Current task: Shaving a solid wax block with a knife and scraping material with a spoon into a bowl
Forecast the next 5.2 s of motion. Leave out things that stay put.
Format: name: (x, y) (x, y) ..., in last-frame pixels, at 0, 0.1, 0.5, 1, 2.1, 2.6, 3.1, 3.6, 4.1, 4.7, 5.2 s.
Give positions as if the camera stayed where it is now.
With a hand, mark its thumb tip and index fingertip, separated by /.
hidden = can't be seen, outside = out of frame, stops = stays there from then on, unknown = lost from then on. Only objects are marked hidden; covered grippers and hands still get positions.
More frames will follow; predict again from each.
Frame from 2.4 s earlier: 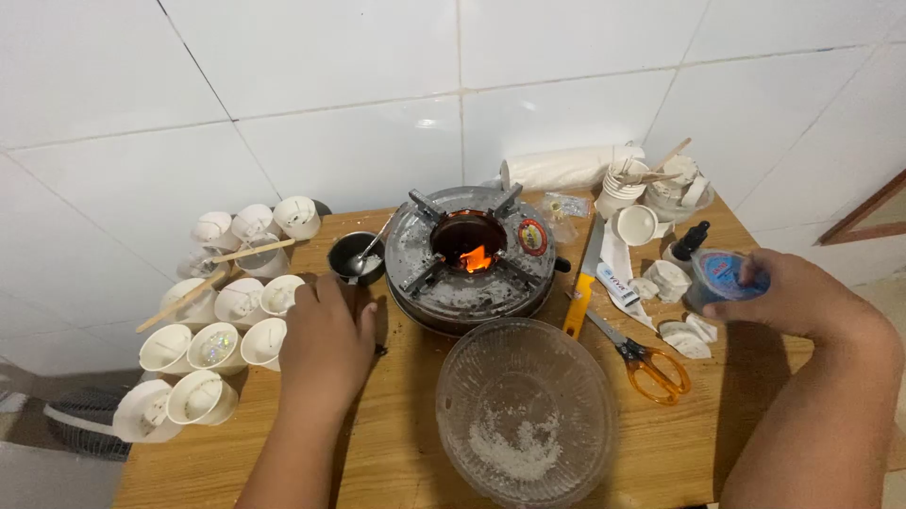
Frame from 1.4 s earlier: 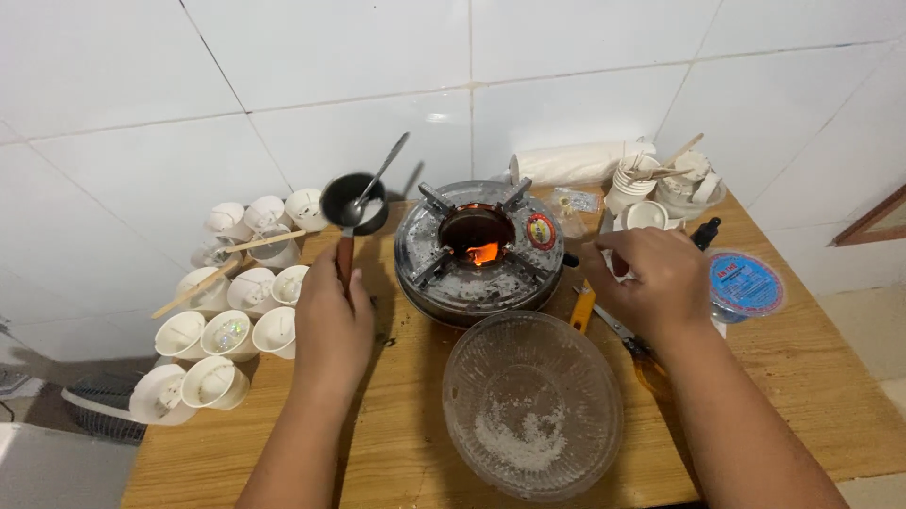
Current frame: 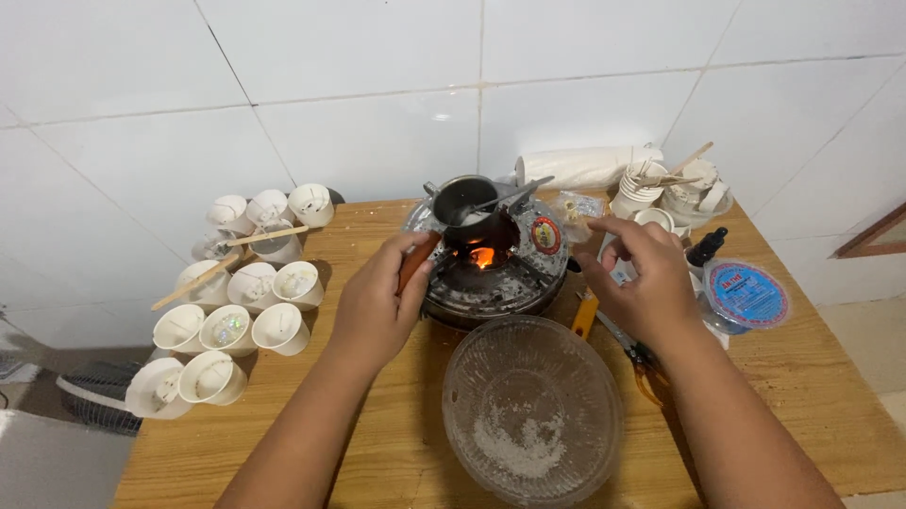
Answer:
small black pot with wooden handle: (466, 209) (471, 210) (464, 214) (461, 213) (463, 215) (463, 215) (466, 216) (468, 216) (481, 228) stops
metal spoon: (510, 195) (510, 200) (501, 209) (497, 210) (498, 213) (502, 216) (504, 216) (506, 215) (511, 233) (514, 243) (514, 243)
left hand: (431, 265)/(425, 235) (438, 270)/(432, 245) (433, 279)/(421, 261) (433, 279)/(420, 258) (431, 279)/(420, 259) (430, 279)/(420, 259) (431, 279)/(422, 259) (436, 280)/(422, 267) (433, 273)/(416, 262) (426, 271)/(412, 257) (432, 279)/(410, 242)
right hand: (582, 256)/(592, 226) (580, 259)/(589, 228) (571, 274)/(577, 249) (574, 268)/(572, 261) (576, 274)/(579, 274) (583, 272)/(574, 260) (591, 268)/(580, 258) (590, 269)/(580, 256) (591, 269)/(585, 258) (588, 272)/(585, 261) (611, 269)/(598, 223)

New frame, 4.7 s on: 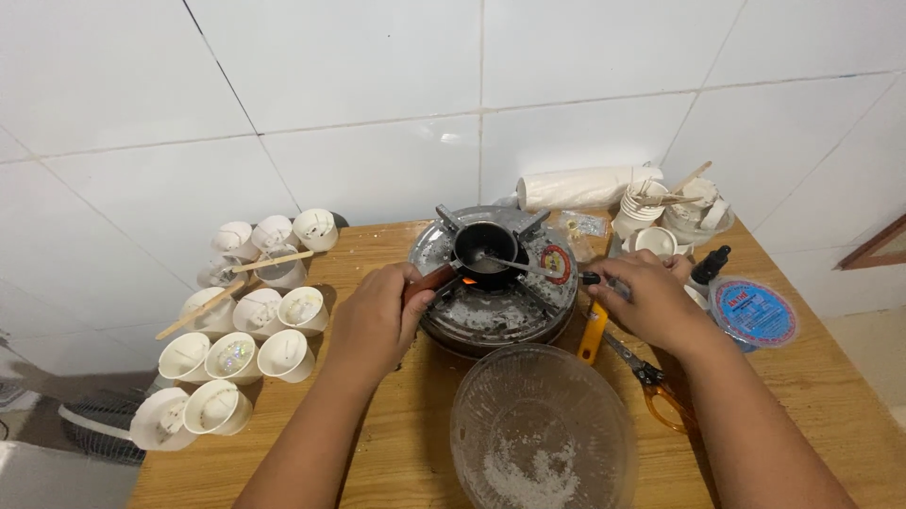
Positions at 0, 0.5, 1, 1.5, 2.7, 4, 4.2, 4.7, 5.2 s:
metal spoon: (518, 266) (518, 266) (513, 258) (496, 243) (501, 243) (514, 239) (506, 245) (501, 241) (516, 240)
left hand: (431, 295)/(416, 281) (436, 303)/(414, 266) (424, 300)/(421, 274) (428, 298)/(421, 269) (423, 302)/(432, 270) stops
right hand: (592, 292)/(589, 281) (615, 289)/(601, 243) (540, 272)/(535, 257) (503, 238)/(494, 237) (509, 236)/(520, 248) (533, 237)/(533, 250) (523, 232)/(516, 247) (509, 242)/(507, 247) (532, 233)/(531, 245)

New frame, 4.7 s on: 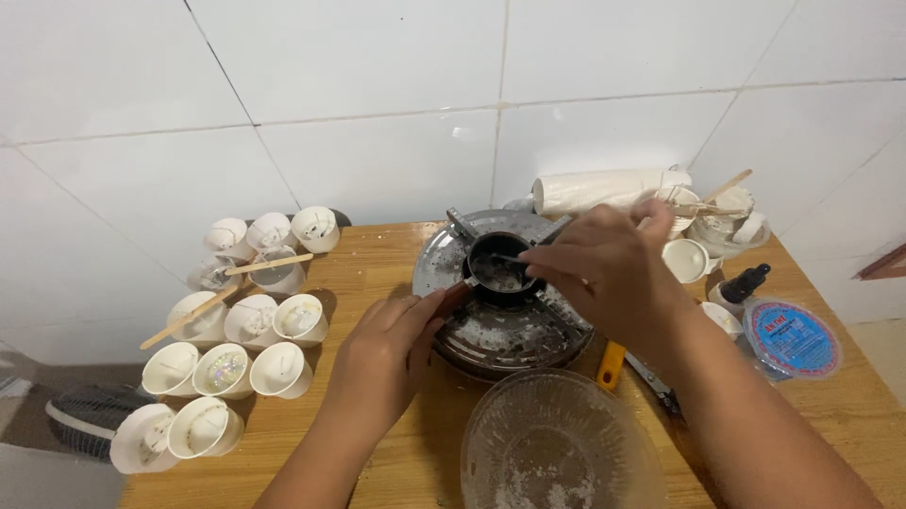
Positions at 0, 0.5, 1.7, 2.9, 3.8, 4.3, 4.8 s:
metal spoon: (521, 260) (538, 260) (525, 271) (529, 266) (530, 261) (536, 250) (524, 253)
right hand: (530, 263)/(528, 268) (557, 253)/(555, 267) (538, 255)/(533, 262) (541, 251)/(541, 259) (545, 251)/(536, 259) (563, 221)/(546, 239) (534, 249)/(524, 252)

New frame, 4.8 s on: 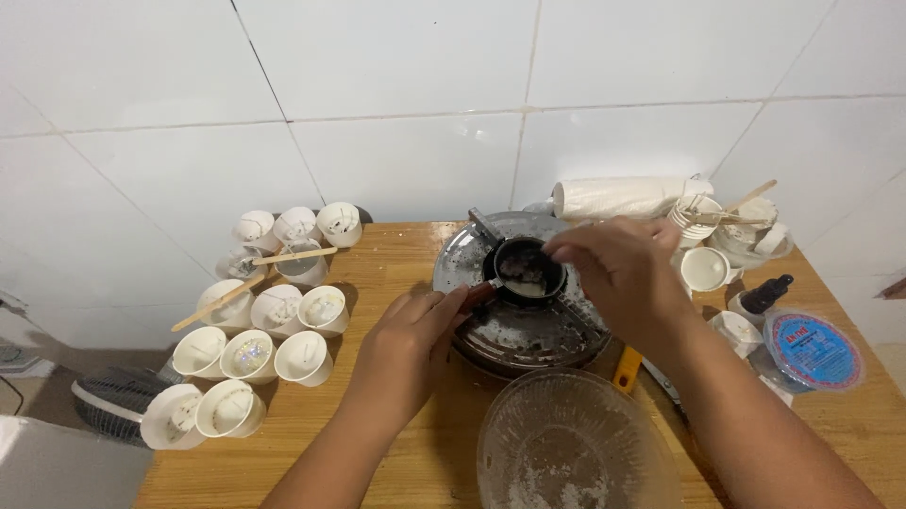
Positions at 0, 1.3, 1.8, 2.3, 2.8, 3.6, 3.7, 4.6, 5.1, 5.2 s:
metal spoon: (545, 253) (545, 253) (546, 259) (623, 270) (623, 454) (507, 218) (505, 215) (517, 237) (532, 240) (538, 207)
clear plastic bowl: (579, 454) (579, 454) (579, 454) (579, 454) (574, 490) (506, 229) (499, 225) (488, 192) (462, 184) (466, 184)
left hand: (455, 325)/(465, 289) (460, 320)/(462, 298) (456, 323)/(457, 281) (450, 321)/(440, 310) (504, 424)/(480, 431) (384, 218)/(436, 188) (398, 218)/(427, 177) (393, 164)/(432, 150) (373, 158)/(408, 132) (374, 162)/(414, 135)
right hand: (556, 249)/(546, 251) (562, 250)/(550, 248) (567, 258)/(554, 264) (698, 264)/(675, 264) (699, 436)/(669, 444) (584, 230)/(540, 223) (578, 239)/(533, 214) (558, 240)/(546, 257) (565, 252)/(561, 259) (587, 215)/(565, 222)

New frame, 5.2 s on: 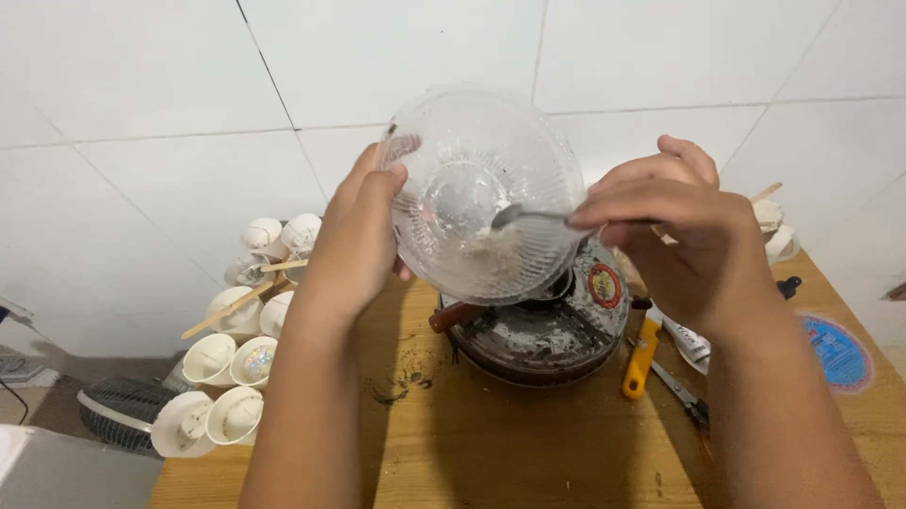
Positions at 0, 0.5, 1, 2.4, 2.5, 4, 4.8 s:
metal spoon: (555, 216) (564, 209) (547, 227) (597, 228) (592, 231) (566, 212) (535, 239)
clear plastic bowl: (484, 195) (485, 197) (478, 188) (410, 185) (412, 186) (472, 175) (492, 191)
left hand: (392, 174)/(429, 146) (405, 177)/(436, 163) (409, 170)/(428, 173) (336, 150)/(341, 182) (340, 149)/(343, 183) (407, 157)/(416, 155) (444, 167)/(428, 172)
right hand: (603, 224)/(583, 232) (603, 178)/(584, 202) (583, 198)/(563, 223) (631, 186)/(611, 216) (616, 202)/(599, 226) (599, 189)/(586, 219) (577, 198)/(564, 233)

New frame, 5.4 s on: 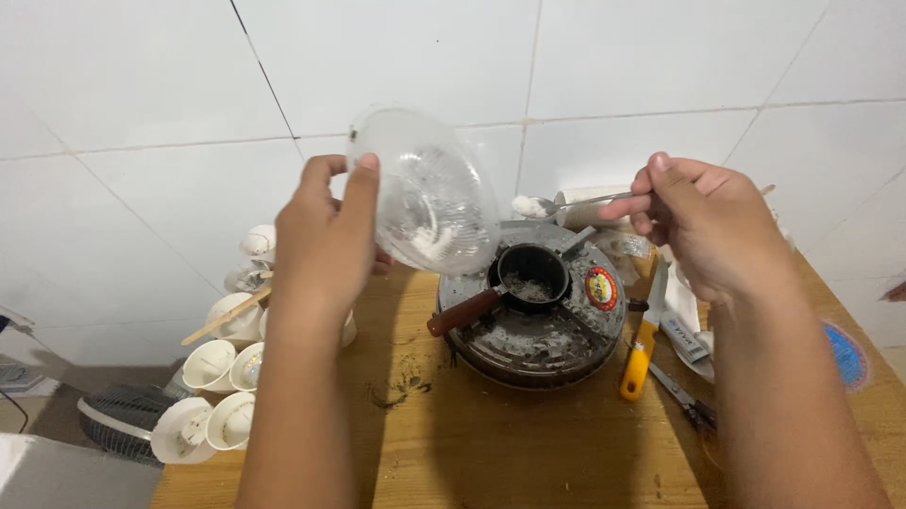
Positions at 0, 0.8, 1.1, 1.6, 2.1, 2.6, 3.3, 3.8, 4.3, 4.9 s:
metal spoon: (586, 201) (577, 238) (574, 237) (600, 208) (527, 221) (539, 233) (553, 206) (552, 212) (544, 217) (532, 213)
clear plastic bowl: (422, 191) (407, 189) (409, 190) (427, 188) (513, 205) (490, 189) (495, 182) (496, 180) (508, 190) (518, 192)
left hand: (365, 160)/(366, 173) (349, 155)/(348, 177) (350, 155)/(350, 178) (375, 162)/(378, 170) (452, 184)/(460, 164) (421, 161)/(428, 148) (425, 187)/(430, 151) (429, 207)/(424, 138) (436, 220)/(446, 143) (440, 220)/(448, 142)
right hand: (648, 154)/(637, 191) (609, 222)/(584, 227) (605, 222)/(582, 229) (635, 187)/(614, 193) (558, 232)/(544, 211) (547, 248)/(538, 251) (582, 218)/(562, 222) (584, 223)/(559, 229) (591, 233)/(553, 234) (571, 234)/(545, 227)

